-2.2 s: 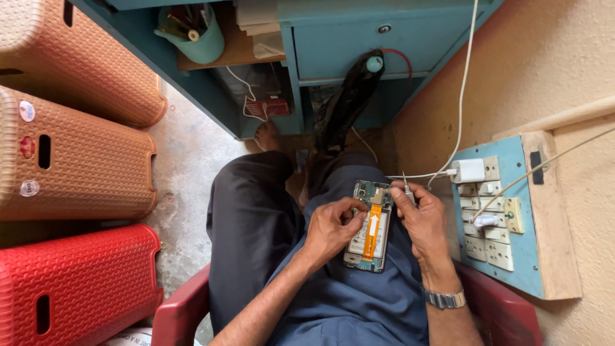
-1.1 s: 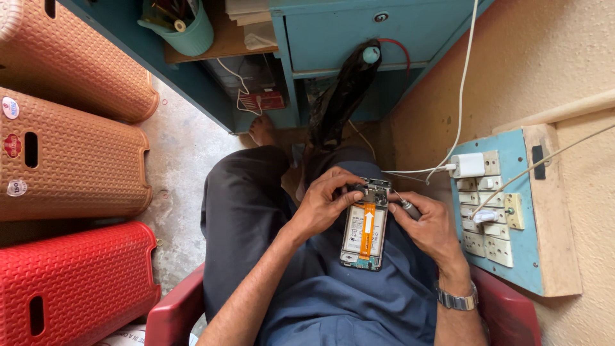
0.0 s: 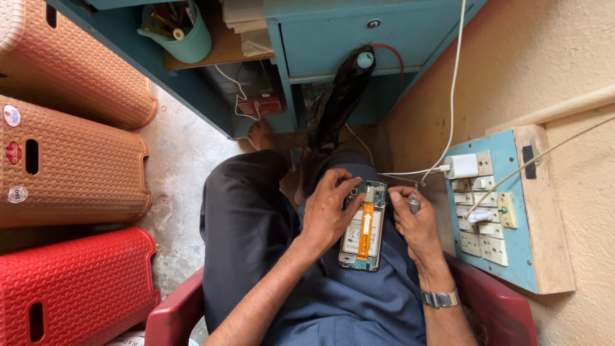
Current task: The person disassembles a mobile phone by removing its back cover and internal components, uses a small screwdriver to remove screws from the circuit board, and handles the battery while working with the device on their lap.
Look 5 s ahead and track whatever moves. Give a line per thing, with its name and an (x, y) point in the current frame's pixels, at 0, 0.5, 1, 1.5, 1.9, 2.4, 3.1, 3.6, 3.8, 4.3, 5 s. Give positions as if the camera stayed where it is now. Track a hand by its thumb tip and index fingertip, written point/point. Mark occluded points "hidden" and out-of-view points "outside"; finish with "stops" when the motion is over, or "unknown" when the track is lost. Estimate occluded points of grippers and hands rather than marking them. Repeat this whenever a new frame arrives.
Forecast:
opened smartphone with orange ribbon cable: (363, 226) (364, 227) (362, 232) (359, 234) (361, 231) (359, 230) (355, 225) stops
small grey screwdriver: (414, 204) (409, 198) (398, 200) (392, 201) (395, 197) (391, 199) (405, 222) (402, 226) (403, 226) (404, 222) (405, 216)
left hand: (361, 197)/(357, 179) (353, 190)/(349, 182) (357, 198)/(359, 196) (360, 195)/(356, 192) (338, 191)/(353, 193) (356, 200)/(359, 201) (350, 194)/(352, 195) (348, 196)/(347, 202) (345, 197)/(346, 199) (347, 195)/(349, 196) (351, 194)/(351, 197)
right hand: (393, 196)/(389, 195) (384, 196)/(385, 194) (380, 202)/(378, 201) (374, 203)/(371, 201) (377, 198)/(374, 201) (376, 199)/(372, 197) (397, 228)/(397, 198) (395, 231)/(399, 217) (396, 231)/(401, 217) (397, 225)/(400, 213) (397, 217)/(401, 207)

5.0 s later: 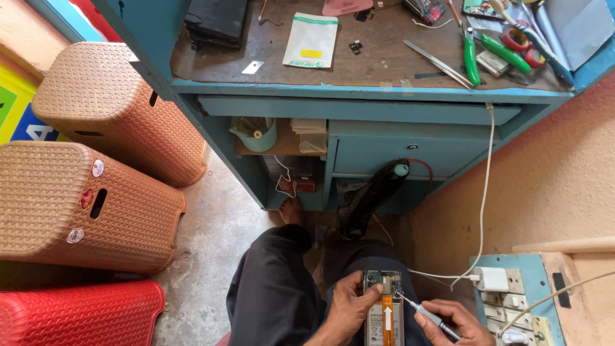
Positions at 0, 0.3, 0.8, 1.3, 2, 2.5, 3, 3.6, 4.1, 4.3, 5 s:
small grey screwdriver: (430, 317) (436, 319) (430, 320) (424, 311) (414, 303) hidden hidden hidden (430, 281) (438, 293) (426, 326)
left hand: (382, 286)/(381, 289) (379, 287)/(378, 289) (378, 287)/(377, 291) (378, 287)/(378, 289) (379, 288)/(377, 290) (376, 289)/(375, 290) (365, 285)/(370, 292) (368, 293)/(374, 293) (366, 291)/(374, 289) (367, 292)/(375, 289) (378, 293)/(373, 294)
right hand: (423, 317)/(427, 306) (431, 326)/(436, 313) (417, 319)/(423, 309) (408, 312)/(412, 299) (400, 304)/(405, 296) (391, 298)/(399, 292) (393, 302)/(395, 288) (394, 303)/(399, 291) (425, 288)/(428, 278) (442, 301)/(438, 285) (419, 325)/(427, 310)

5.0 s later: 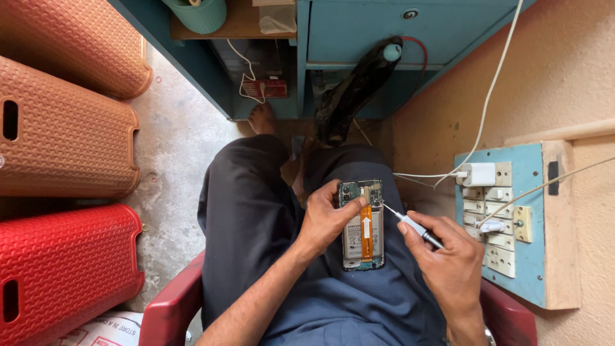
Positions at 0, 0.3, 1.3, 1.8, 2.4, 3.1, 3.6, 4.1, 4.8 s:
small grey screwdriver: (414, 227) (414, 203) (403, 200) (397, 200) (395, 203) stops
left hand: (364, 199)/(358, 201) (363, 199)/(358, 199) (363, 202)/(360, 200) (367, 200)/(355, 192) (372, 202)/(350, 193) stops
right hand: (406, 226)/(416, 212) (406, 213)/(404, 198) (386, 208)/(383, 209) (381, 208)/(380, 207) (379, 209)/(376, 205) (376, 207)/(375, 203) (374, 207)/(373, 201) (376, 207)/(375, 203) (380, 211)/(377, 207)

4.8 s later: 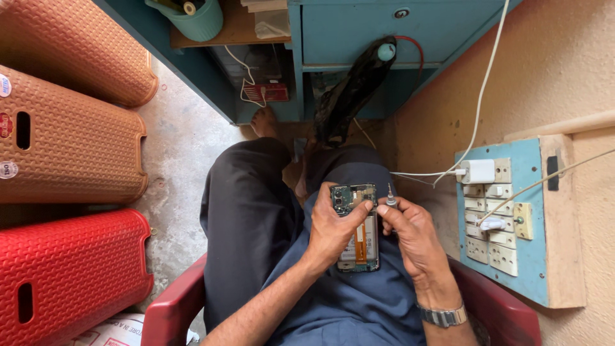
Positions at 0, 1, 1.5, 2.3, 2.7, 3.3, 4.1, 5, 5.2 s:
left hand: (369, 202)/(348, 195) (361, 192)/(348, 172) (363, 199)/(369, 189) (364, 204)/(373, 196) (364, 205)/(372, 198) (367, 201)/(371, 174) (365, 205)/(367, 158) stops

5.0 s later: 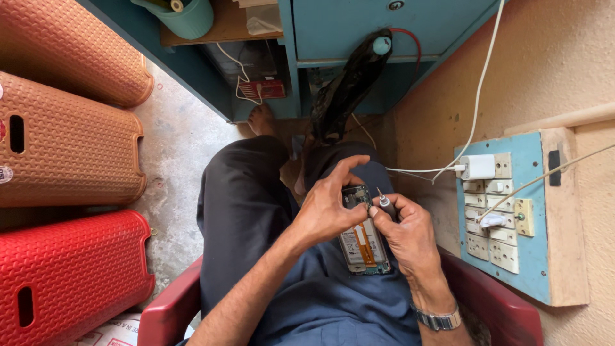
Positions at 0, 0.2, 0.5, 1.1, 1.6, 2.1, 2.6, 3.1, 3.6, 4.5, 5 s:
small grey screwdriver: (385, 204) (384, 204) (383, 205) (383, 205) (384, 204) (373, 183) (362, 182) (392, 201) (386, 207) stops
left hand: (367, 207)/(362, 157) (366, 209)/(363, 156) (368, 210)/(363, 162) (366, 211)/(365, 167) (359, 207)/(366, 163) (357, 200)/(363, 188) (358, 205)/(361, 194) (361, 207)/(367, 197) (360, 209)/(368, 197) (360, 206)/(364, 190) (364, 204)/(362, 194)
right hand: (372, 210)/(371, 206) (371, 210)/(370, 206) (370, 211)/(369, 207) (370, 213)/(369, 205) (373, 212)/(372, 205) (379, 187)/(375, 167) (372, 189)/(372, 168) (377, 202)/(372, 201) (371, 208)/(365, 204) stops

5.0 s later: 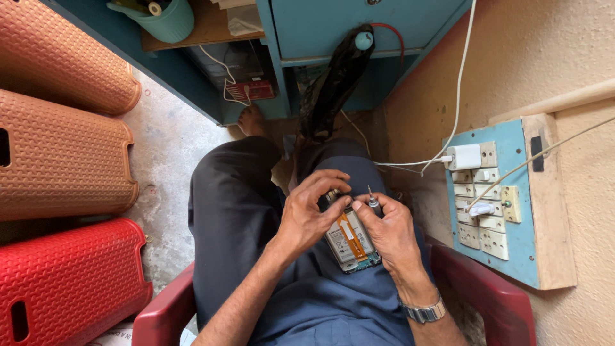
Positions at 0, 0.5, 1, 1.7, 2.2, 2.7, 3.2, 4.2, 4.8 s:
small grey screwdriver: (374, 204) (373, 205) (374, 209) (372, 212) (377, 209) (387, 198) (389, 200) (384, 199) (382, 204)
left hand: (348, 201)/(345, 191) (344, 202)/(339, 165) (345, 206)/(337, 163) (347, 207)/(333, 170) (348, 202)/(339, 167) (333, 202)/(330, 169) (334, 206)/(331, 167) (332, 210)/(335, 173) (330, 196)/(343, 190)
right hand: (356, 204)/(352, 204) (354, 204)/(351, 205) (353, 205)/(351, 207) (351, 209)/(350, 209) (355, 208)/(351, 207) (368, 196)/(365, 199) (373, 202)/(368, 199) (366, 200)/(367, 198) (360, 204)/(357, 198)

